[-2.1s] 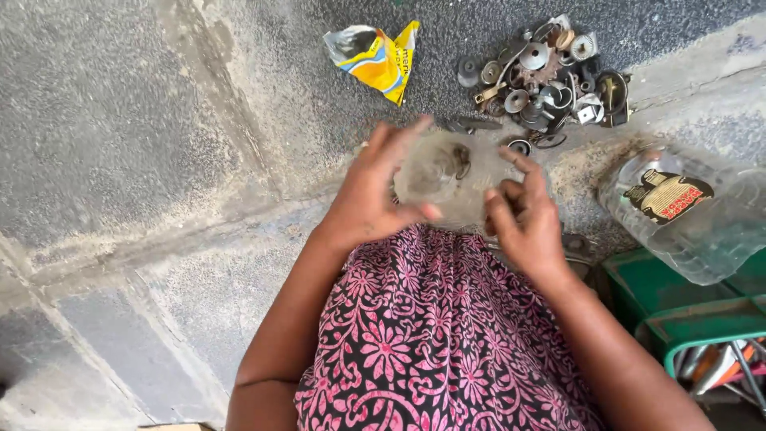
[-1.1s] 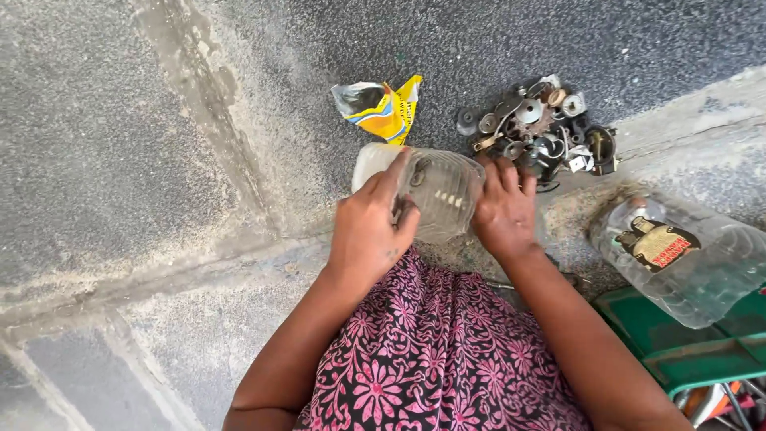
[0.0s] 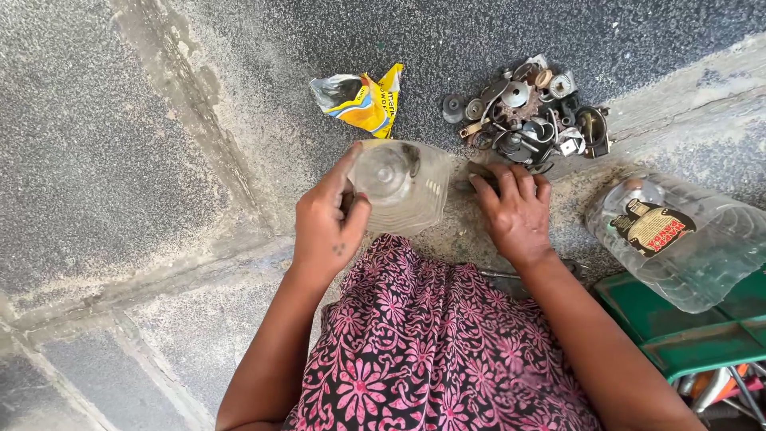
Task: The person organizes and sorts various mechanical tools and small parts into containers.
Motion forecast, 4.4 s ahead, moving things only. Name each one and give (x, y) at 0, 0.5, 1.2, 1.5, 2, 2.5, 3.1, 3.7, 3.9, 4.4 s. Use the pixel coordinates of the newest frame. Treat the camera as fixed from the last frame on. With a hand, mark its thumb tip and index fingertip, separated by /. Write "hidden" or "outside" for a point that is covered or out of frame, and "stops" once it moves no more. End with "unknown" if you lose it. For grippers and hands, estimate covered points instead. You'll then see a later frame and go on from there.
clear ribbed plastic container: (397, 186) (405, 187) (409, 186) (409, 186) (409, 186) (409, 186) (409, 186) (415, 190) (419, 188) (409, 182)
small grey washer: hidden hidden hidden hidden (531, 186) (480, 199) hidden hidden hidden hidden
left hand: (363, 199)/(357, 146) (372, 200)/(362, 154) (384, 191)/(396, 171) (388, 192)/(395, 173) (384, 191)/(411, 174) (377, 182)/(424, 173) (353, 182)/(350, 183) (377, 197)/(371, 167) (379, 197)/(373, 168) (365, 186)/(362, 160)
right hand: (482, 201)/(476, 175) (456, 154)/(456, 112) (476, 123)/(465, 105) (508, 163)/(516, 161) (521, 185)/(528, 188) (489, 212)/(490, 200) (481, 193)/(503, 124) (518, 183)/(500, 167) (502, 192)/(500, 178) (492, 198)/(499, 191)

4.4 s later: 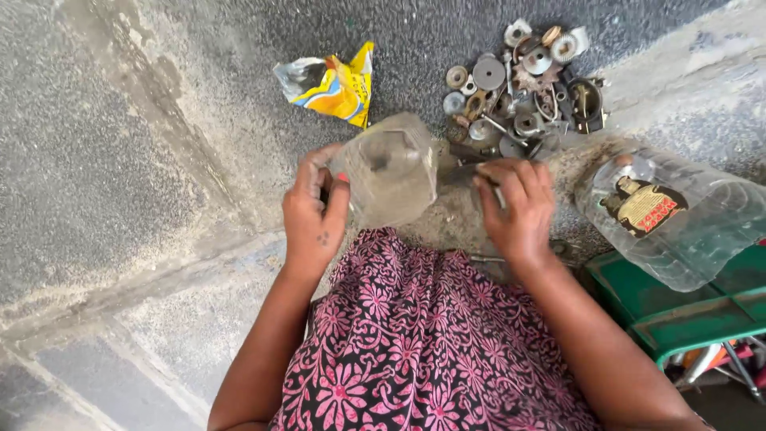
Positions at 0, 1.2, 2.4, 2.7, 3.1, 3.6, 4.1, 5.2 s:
clear ribbed plastic container: (388, 170) (418, 164) stops
handful of metal parts with a sprocket: (542, 59) (542, 59) (542, 59) (542, 59) (548, 42) (558, 72) (574, 88) hidden
left hand: (343, 175)/(339, 147) (358, 156)/(354, 145) (362, 156)/(358, 144) (362, 156)/(357, 144) (362, 154)/(358, 143) (361, 154)/(357, 142) (365, 157)/(359, 143) (377, 154)/(366, 129)
right hand: (480, 181)/(486, 174) (471, 195)/(491, 165) (406, 192)/(393, 178) (469, 111)/(467, 104) (524, 91)/(521, 29) (523, 115)/(530, 55) (560, 111)/(567, 62) unknown

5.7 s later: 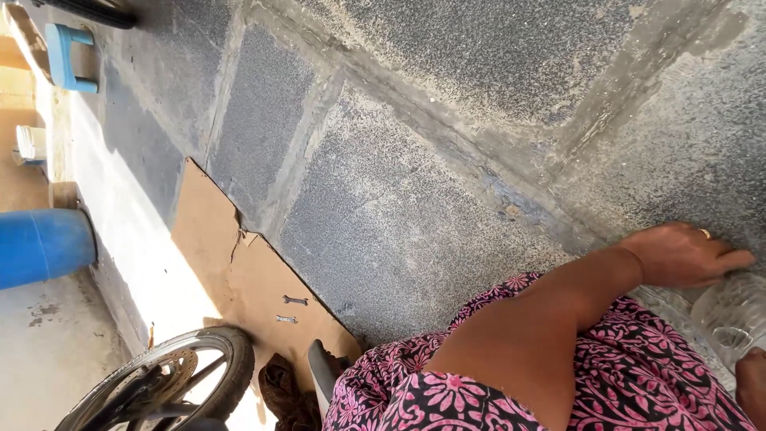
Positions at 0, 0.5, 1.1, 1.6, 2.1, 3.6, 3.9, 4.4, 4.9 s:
handful of metal parts with a sprocket: hidden outside (749, 324) (753, 318) stops
left hand: (722, 279)/(749, 259) (715, 267)/(742, 250) stops

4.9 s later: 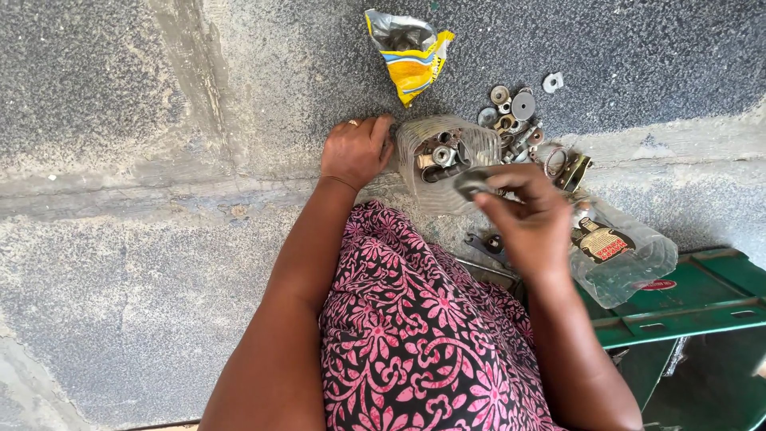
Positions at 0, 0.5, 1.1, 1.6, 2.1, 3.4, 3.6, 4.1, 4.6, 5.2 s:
curved metal clamp pieces: (474, 184) (425, 177) stops
large grey metal disc: (523, 105) (523, 105) (522, 125) (522, 139) (545, 149) hidden hidden hidden hidden hidden
notched silver washer: (553, 81) (553, 81) (553, 81) (553, 81) (553, 81) (553, 81) (553, 81) (547, 98) (560, 98) (542, 104)
right hand: (481, 196)/(491, 181) (537, 136)/(547, 124) (508, 136)/(489, 111) (511, 155)/(518, 115) (528, 161)/(531, 147) (551, 165)/(544, 151) (591, 131)/(588, 118) (554, 104)/(549, 88) (565, 101)/(569, 91) (544, 106)/(549, 100)

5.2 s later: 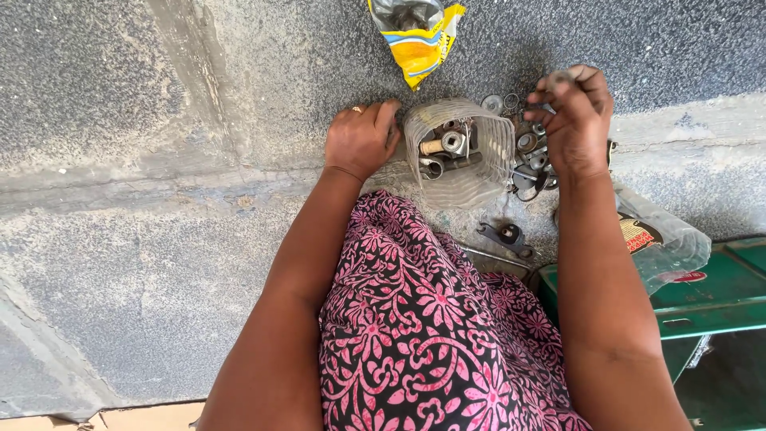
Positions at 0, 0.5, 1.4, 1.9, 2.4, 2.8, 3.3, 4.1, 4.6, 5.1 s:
notched silver washer: (558, 84) (501, 108) (417, 143) (417, 143) (417, 143) (417, 143) hidden hidden hidden hidden
handful of small nuts and washers: hidden hidden hidden hidden hidden (547, 122) (545, 125) (538, 130) (538, 137) (568, 161)
right hand: (560, 86)/(565, 79) (512, 108)/(523, 99) (521, 109)/(530, 95) (513, 102)/(525, 97) (518, 126)/(527, 117) (483, 164)/(485, 155) (530, 138)/(550, 108) (526, 141)/(541, 115) (528, 140)/(532, 131) (557, 134)/(555, 136)

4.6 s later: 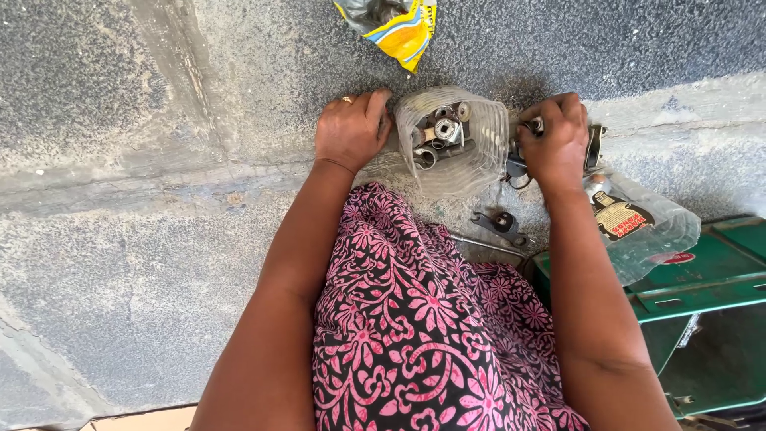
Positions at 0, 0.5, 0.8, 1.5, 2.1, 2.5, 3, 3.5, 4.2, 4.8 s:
brass strip metal bracket: (595, 146) (595, 146) (595, 146) (593, 136) (575, 135) (574, 141) (581, 144) (492, 179) (438, 133) (438, 133)
handful of small nuts and washers: (534, 125) (565, 151) (456, 161) (451, 148) (451, 148) (451, 148) (451, 148) (451, 148) hidden hidden
right hand: (524, 129)/(528, 119) (554, 124)/(552, 127) (473, 177)/(470, 175) (547, 156)/(572, 111) (539, 158)/(577, 116) (545, 152)/(575, 125) (566, 137)/(573, 132) (473, 172)/(478, 145) (527, 162)/(547, 124) (523, 161)/(532, 146)

